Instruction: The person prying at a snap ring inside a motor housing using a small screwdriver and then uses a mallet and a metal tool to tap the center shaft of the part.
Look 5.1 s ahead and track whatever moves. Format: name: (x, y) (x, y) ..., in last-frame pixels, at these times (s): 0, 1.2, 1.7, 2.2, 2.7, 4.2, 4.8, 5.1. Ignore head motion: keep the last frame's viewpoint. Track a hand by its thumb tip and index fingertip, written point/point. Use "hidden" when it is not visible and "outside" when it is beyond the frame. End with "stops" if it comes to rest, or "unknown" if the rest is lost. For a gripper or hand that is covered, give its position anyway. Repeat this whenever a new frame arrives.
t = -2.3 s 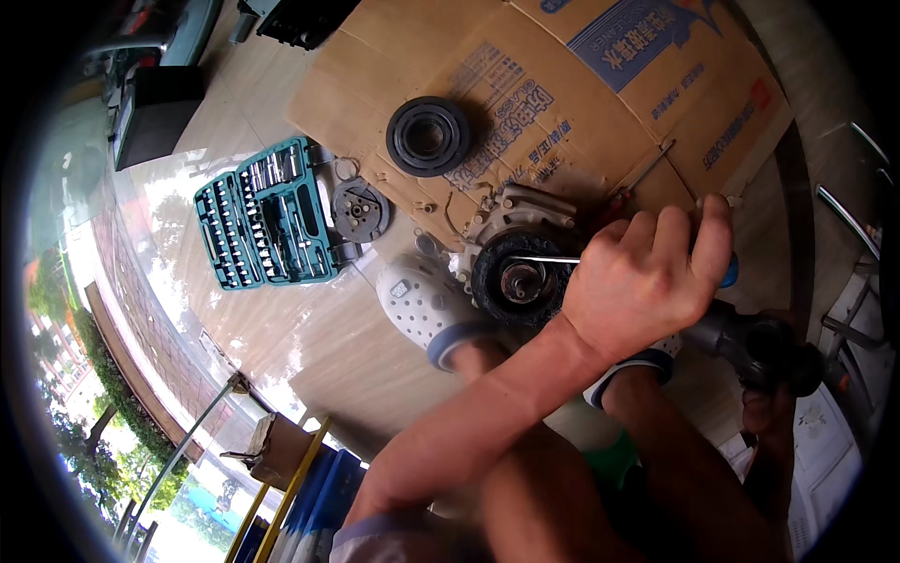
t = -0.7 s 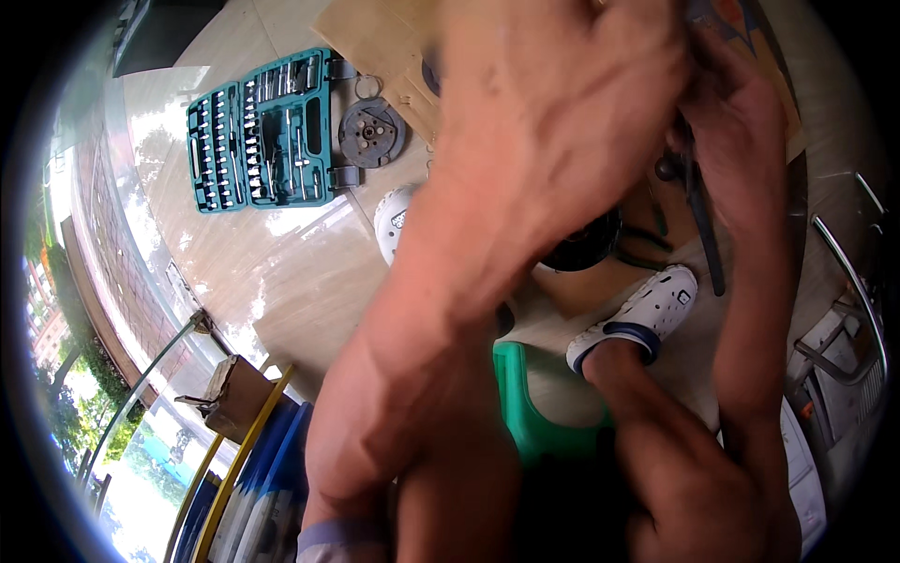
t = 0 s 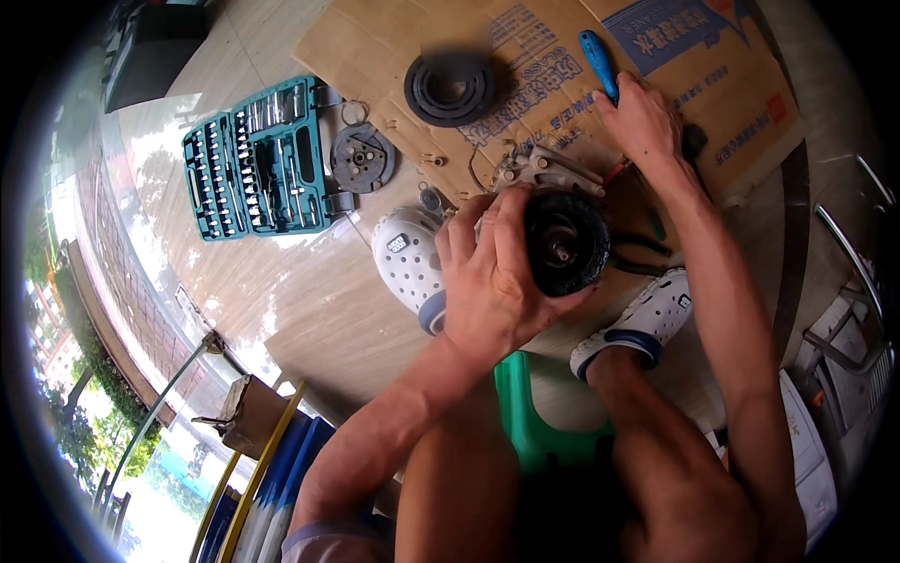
metal motor housing with black coil ring: (557, 232) (551, 235) (533, 226) (533, 256) (527, 278) (537, 274) (534, 264) (535, 262)
small green-handled screwdriver: hidden (653, 220) (653, 220) (653, 220) (653, 220) (614, 207) (648, 252) (662, 265)
left hand: (577, 284)/(521, 182) (547, 294)/(551, 172) (560, 279)/(482, 184) (560, 298)/(488, 210) (554, 321)/(496, 220) (560, 330)/(500, 221) (557, 326)/(500, 208) (543, 326)/(516, 202)
right hand: (599, 92)/(621, 89) (613, 291)/(616, 237) (608, 300)/(607, 236) (599, 329)/(603, 265) (647, 226)/(658, 204) (643, 188)/(630, 161) (694, 250)/(670, 205) (706, 244)/(680, 234)

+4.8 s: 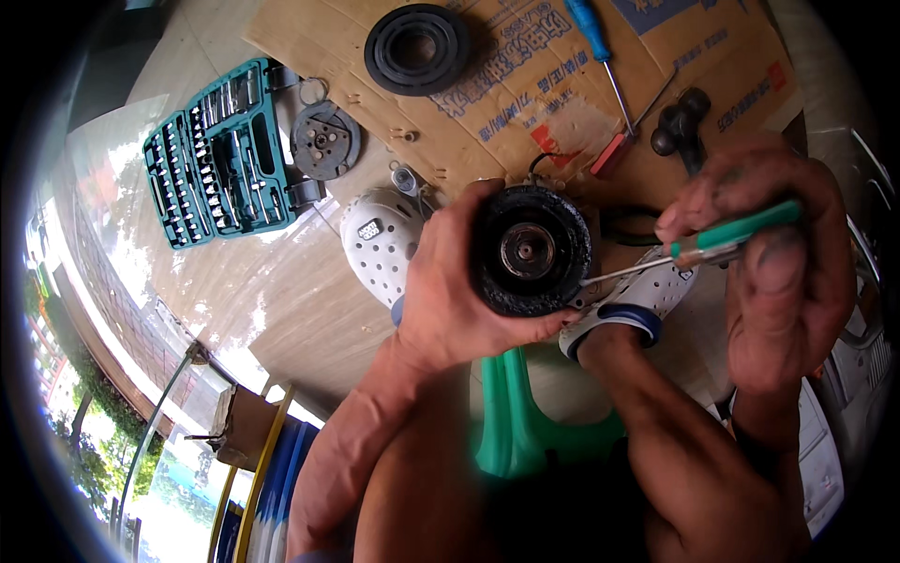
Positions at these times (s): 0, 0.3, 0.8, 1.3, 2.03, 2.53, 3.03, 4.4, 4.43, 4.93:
metal motor housing with black coil ring: (532, 249) (533, 247) (534, 247) (534, 244) (509, 233) (535, 217) (522, 211) (522, 218) stops
small green-handled screwdriver: (703, 243) (691, 250) (622, 345) (615, 261) (618, 228) (625, 171) (610, 177) (607, 220) (603, 215) (642, 254)
left hand: (561, 319)/(487, 184) (544, 320)/(507, 176) (541, 311)/(508, 176) (534, 310)/(532, 165) (551, 291)/(471, 177) (566, 294)/(481, 166) (558, 305)/(491, 151) (555, 312)/(486, 171) stops
right hand: (763, 243)/(715, 178) (743, 225)/(706, 211) (618, 443)/(658, 350) (618, 242)/(609, 250) (585, 223)/(580, 191) (601, 173)/(591, 151) (589, 179)/(574, 150) (602, 307)/(644, 215) (593, 302)/(634, 215) (583, 282)/(615, 212)

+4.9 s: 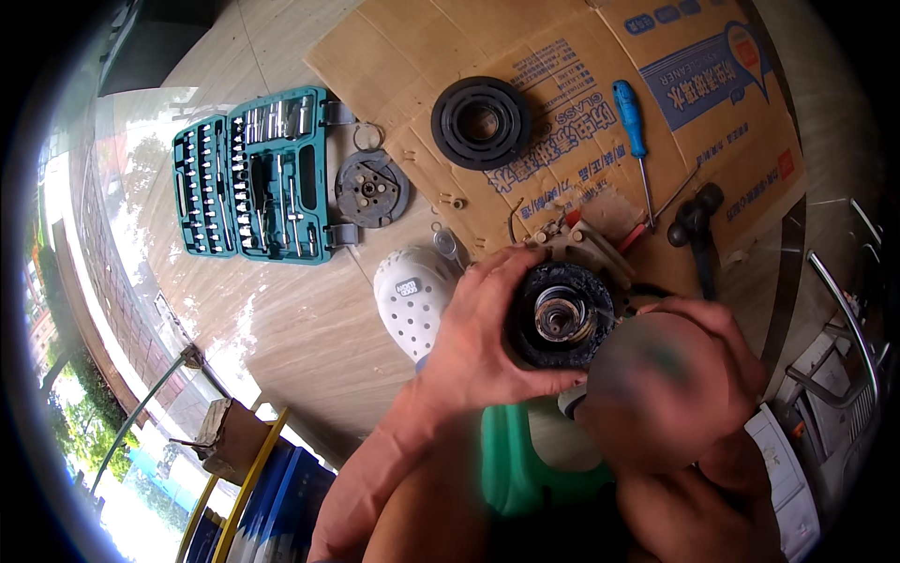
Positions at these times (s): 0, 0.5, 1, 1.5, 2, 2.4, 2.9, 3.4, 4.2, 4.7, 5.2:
black ball-peen hammer: (699, 231) (699, 231) (699, 231) (699, 231) (699, 231) (699, 231) (699, 231) (699, 231) (698, 222) (693, 223) (786, 342)
small green-handled screwdriver: (655, 352) (635, 347) (632, 341) (633, 334) (632, 328) hidden hidden hidden hidden hidden hidden
right hand: (605, 365)/(640, 319) (599, 357)/(627, 317) (604, 349)/(626, 308) (606, 345)/(627, 305) (596, 332)/(618, 295) (593, 318)/(608, 277) (572, 304)/(584, 258) (574, 292)/(568, 246) (698, 234)/(711, 215) (680, 243)/(695, 220) (797, 373)/(766, 335)

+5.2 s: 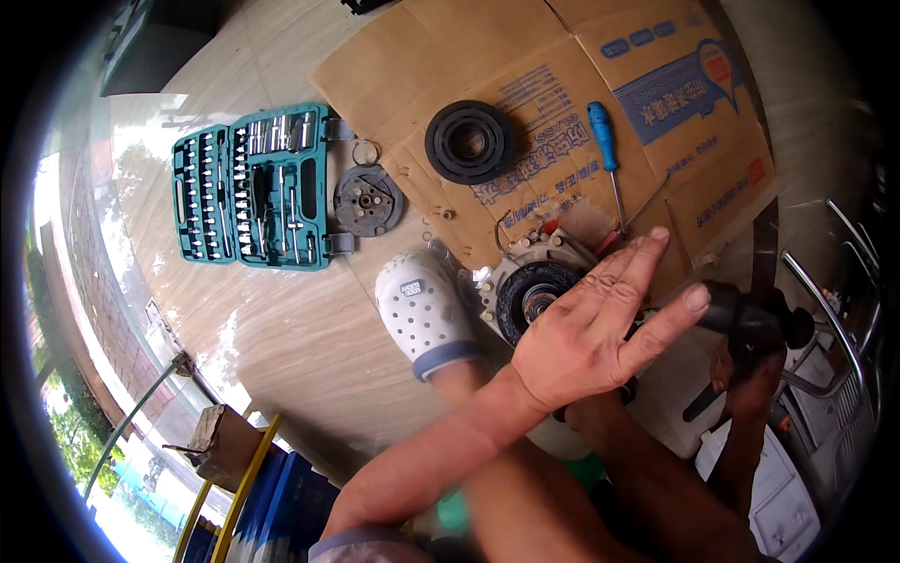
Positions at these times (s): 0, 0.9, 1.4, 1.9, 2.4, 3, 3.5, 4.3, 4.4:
metal motor housing with black coil ring: (534, 289) (534, 289) (534, 289) (534, 289) (523, 269) (511, 274) (517, 278) (531, 292) (529, 291)
black ball-peen hammer: (750, 325) (730, 330) (641, 230) (611, 214) stops
small green-handled screwdriver: hidden hidden hidden hidden hidden (620, 308) (581, 345) (641, 375) (647, 373)
left hand: (649, 316)/(701, 273) (636, 305)/(643, 279) (615, 292)/(618, 259) (615, 299)/(620, 262) (594, 292)/(618, 230) (586, 314)/(608, 274) (575, 343)/(598, 329) (605, 359)/(622, 342) (609, 360)/(625, 341)
right hand: (764, 352)/(733, 323) (747, 365)/(712, 326) (630, 247)/(655, 213) (594, 308)/(623, 252) (539, 299)/(549, 252) (538, 301)/(562, 239) (545, 310)/(557, 248) (557, 318)/(570, 265) (555, 318)/(568, 264)

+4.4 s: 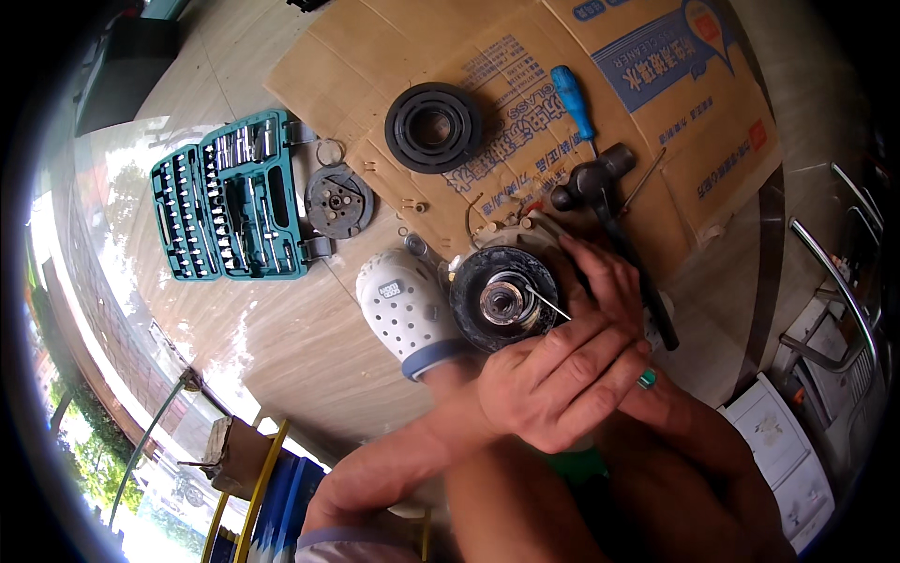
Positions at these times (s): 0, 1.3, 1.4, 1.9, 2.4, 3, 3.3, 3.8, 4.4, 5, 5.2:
metal motor housing with black coil ring: (508, 289) (517, 285) (516, 285) (524, 278) stops
black ball-peen hammer: (599, 196) (599, 196) (599, 196) (599, 196) (605, 191) (680, 410) (744, 434) (740, 433) (711, 390) (744, 359) (741, 412)
small green-handled screwdriver: (644, 377) (608, 365) (608, 364) (609, 349) (612, 342) (617, 346) (620, 348) (618, 348) (621, 338) (635, 340) (632, 336)
left hand: (602, 362)/(618, 342) (586, 328)/(599, 308) (588, 324)/(598, 303) (581, 315)/(593, 296) (572, 310)/(598, 284) (585, 322)/(607, 288) (581, 324)/(606, 291) (582, 316)/(602, 289) (585, 318)/(608, 279) (595, 315)/(620, 277) (592, 311)/(618, 271)
right hand: (545, 312)/(556, 251) (556, 321)/(568, 264) (553, 320)/(570, 259) (613, 271)/(638, 216) (611, 233)/(621, 217) (677, 414)/(712, 374) (685, 419)/(708, 385) (680, 424)/(704, 382) (678, 417)/(704, 364) (714, 403)/(707, 375) (717, 404)/(710, 377)

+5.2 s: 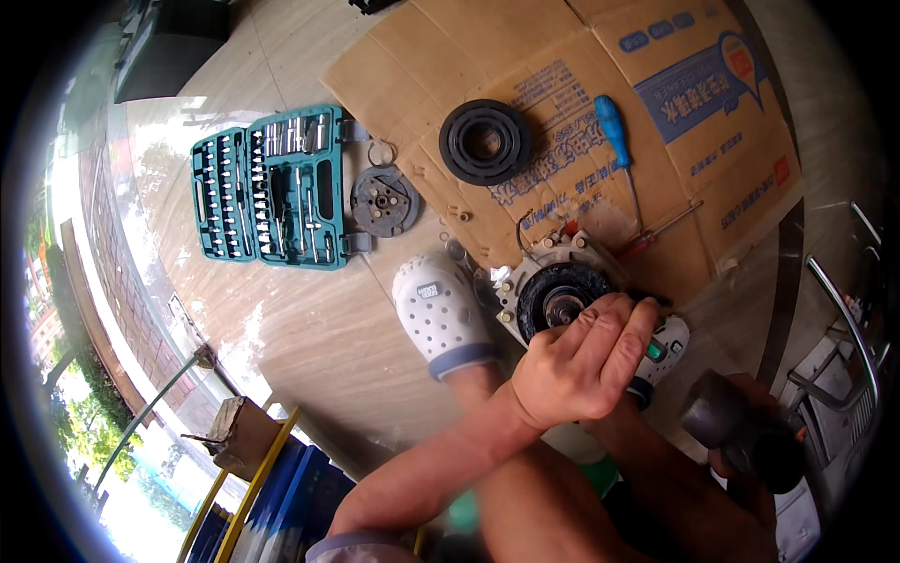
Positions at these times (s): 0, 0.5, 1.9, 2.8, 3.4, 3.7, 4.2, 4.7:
black ball-peen hammer: (745, 432) (714, 403) (745, 440) (736, 433) (718, 416) (740, 344) (691, 207) (692, 199)
small green-handled screwdriver: (652, 350) (642, 346) (654, 363) (656, 364) (654, 361) (655, 362) (659, 364) (667, 362)
left hand: (618, 325)/(645, 290) (609, 327)/(634, 289) (621, 333)/(649, 302) (625, 332)/(653, 303) (629, 326)/(655, 301) (627, 327)/(654, 301) (630, 335)/(657, 305) (630, 341)/(662, 306)
right hand: (723, 427)/(719, 402) (725, 427)/(721, 405) (718, 424)/(713, 405) (723, 419)/(715, 401) (723, 417)/(714, 402) (732, 377)/(715, 370) (695, 241)/(712, 236) (597, 154)/(611, 105)

